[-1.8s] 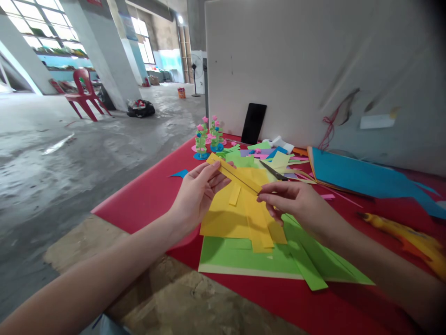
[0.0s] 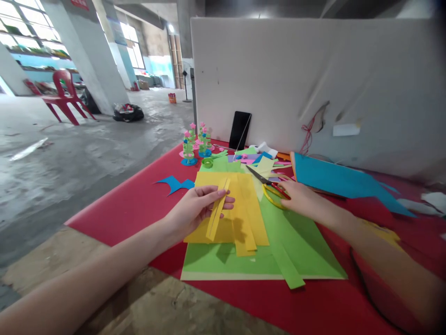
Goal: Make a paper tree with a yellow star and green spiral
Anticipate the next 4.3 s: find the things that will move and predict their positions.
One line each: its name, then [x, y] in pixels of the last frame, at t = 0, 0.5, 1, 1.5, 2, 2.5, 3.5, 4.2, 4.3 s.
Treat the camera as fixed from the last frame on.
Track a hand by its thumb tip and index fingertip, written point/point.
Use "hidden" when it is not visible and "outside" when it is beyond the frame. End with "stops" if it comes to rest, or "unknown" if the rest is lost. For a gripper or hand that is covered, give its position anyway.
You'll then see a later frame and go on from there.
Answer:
yellow paper strip: [217, 211] [219, 213] [220, 216] [222, 228] [221, 230] [220, 230] [217, 233] stops
scissors with yellow and red handles: [268, 184] [279, 182] [278, 195] [277, 217] [275, 220] [276, 220] [270, 223] [267, 222] [268, 218]
thin metal wire: [223, 194] [225, 188] [224, 197] [230, 213] [229, 214] [229, 215] [229, 216] [231, 210] [232, 207]
left hand: [227, 192]/[229, 194] [226, 192]/[226, 193] [229, 194]/[227, 198] [238, 207]/[235, 213] [240, 209]/[236, 218] [240, 210]/[236, 218] [240, 213]/[237, 219] [238, 211]/[235, 218] [237, 208]/[235, 211]
right hand: [274, 191]/[273, 186] [274, 179]/[273, 176] unknown

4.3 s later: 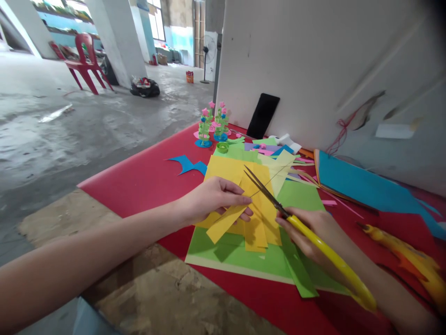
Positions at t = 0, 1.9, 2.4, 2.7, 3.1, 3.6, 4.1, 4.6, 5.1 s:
yellow paper strip: [229, 220] [252, 206] [252, 206] [252, 206] [252, 206] [252, 206] [247, 201] stops
scissors with yellow and red handles: [289, 217] [294, 217] [306, 198] [310, 200] [306, 212] stops
thin metal wire: [249, 198] [253, 192] [256, 192] [258, 191] [260, 198] [256, 199] [257, 211] stops
left hand: [256, 200]/[252, 202] [247, 197]/[249, 206] [251, 197]/[251, 212] [251, 192]/[251, 208] [253, 200]/[254, 215] [236, 184]/[236, 194] [231, 192]/[228, 190] stops
right hand: [277, 219]/[276, 226] [282, 218]/[281, 230] [291, 199]/[306, 227] [298, 206]/[312, 216] [286, 198]/[276, 191] [284, 212]/[273, 216] [283, 215]/[275, 215] [280, 214]/[274, 214] [278, 216]/[273, 219]

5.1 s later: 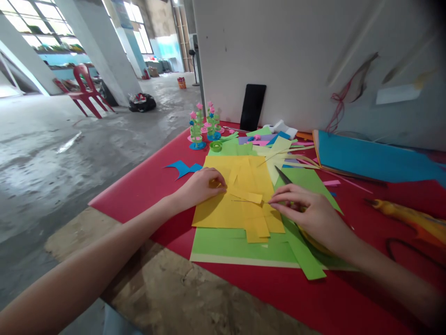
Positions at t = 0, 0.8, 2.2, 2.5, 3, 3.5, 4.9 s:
yellow paper strip: [242, 195] [242, 194] [248, 199] [248, 198] [249, 202] [250, 207] [251, 234]
thin metal wire: [251, 202] [248, 207] [246, 198] [247, 199] [249, 200] [251, 204] [247, 230]
left hand: [227, 189]/[224, 187] [229, 189]/[228, 190] [249, 198]/[256, 201] [250, 202]/[257, 198] [250, 202]/[255, 197] [252, 206]/[254, 204] [257, 219]/[266, 227]
right hand: [274, 204]/[270, 208] [272, 208]/[266, 209] [269, 214]/[266, 213] [269, 214]/[268, 213] [267, 217]/[266, 214] [276, 211]/[273, 212] [286, 231]/[273, 233]

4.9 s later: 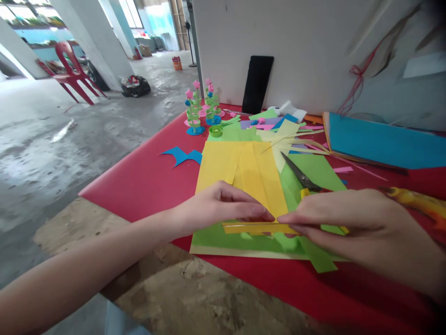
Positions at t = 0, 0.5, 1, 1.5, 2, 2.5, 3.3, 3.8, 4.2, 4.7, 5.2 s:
yellow paper strip: [258, 228] [250, 241] [252, 229] [256, 227] [263, 220] [266, 219] [255, 213] [287, 188] [268, 214] [240, 232] [239, 233]
thin metal wire: [254, 224] [272, 224] [270, 218] [270, 218] [270, 211] [268, 212] [219, 169] [219, 169] [219, 169] [219, 169] [214, 169]
left hand: [264, 210]/[274, 219] [273, 236]/[285, 243] [267, 230]/[274, 234] [267, 221]/[274, 231] [264, 220]/[270, 227] [267, 221]/[270, 226] [274, 190]/[274, 195] [310, 171]/[314, 178] [308, 193]/[308, 195] [270, 213]/[267, 222] [271, 215]/[271, 222]
right hand: [298, 224]/[284, 227] [290, 228]/[278, 225] [284, 219]/[276, 219] [288, 219]/[277, 220] [287, 213]/[284, 212] [282, 212]/[278, 213] [294, 203]/[289, 203] [321, 183]/[318, 182] [308, 191]/[305, 193] [241, 161]/[241, 157] [231, 172]/[229, 165]

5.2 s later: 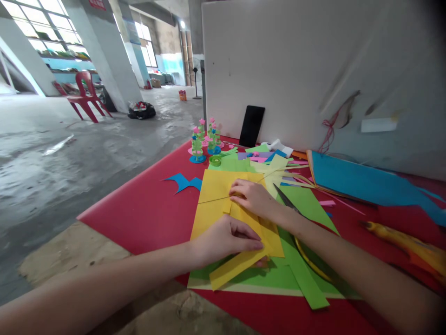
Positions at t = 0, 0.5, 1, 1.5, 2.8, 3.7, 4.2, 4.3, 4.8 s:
yellow paper strip: [238, 265] [239, 260] [254, 271] [247, 280] [252, 303] [252, 280] [250, 290] [247, 294] [243, 291]
thin metal wire: [216, 199] [256, 195] [268, 230] [262, 239] [258, 242] stops
left hand: [267, 246]/[268, 254] [265, 237]/[262, 240] [264, 229]/[267, 240] [264, 244]/[267, 245] [266, 245]/[270, 254] [267, 247]/[268, 252] [265, 244]/[266, 247] [265, 244]/[266, 250] [265, 249]/[265, 253]
right hand: [230, 200]/[228, 194] [261, 194]/[259, 196] [281, 225]/[279, 230] [272, 234]/[272, 237] [268, 239]/[268, 245] [266, 241]/[267, 247] stops

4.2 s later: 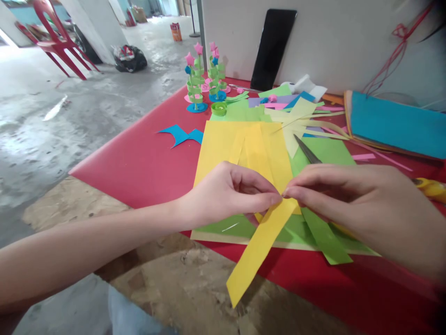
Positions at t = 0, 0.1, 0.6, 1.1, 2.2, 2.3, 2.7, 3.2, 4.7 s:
yellow paper strip: [260, 248] [256, 251] [251, 247] [265, 254] [265, 265] [263, 267] [250, 259] [261, 251] [270, 245]
thin metal wire: [280, 197] [280, 197] [280, 198] [280, 199] [281, 207] [281, 207] [281, 204] [282, 200] [285, 202]
left hand: [284, 200]/[283, 203] [284, 200]/[283, 206] [282, 206]/[281, 210] [285, 205]/[289, 211] [284, 212]/[290, 218] [283, 212]/[290, 223] [283, 210]/[287, 214] [286, 206]/[285, 208] [283, 210]/[285, 214]
right hand: [287, 194]/[289, 203] [287, 195]/[290, 203] [286, 196]/[289, 206] [287, 194]/[289, 204] [286, 203]/[289, 209] [285, 203]/[288, 209] [293, 200]/[295, 209] [291, 197]/[293, 203] [289, 199]/[292, 206]

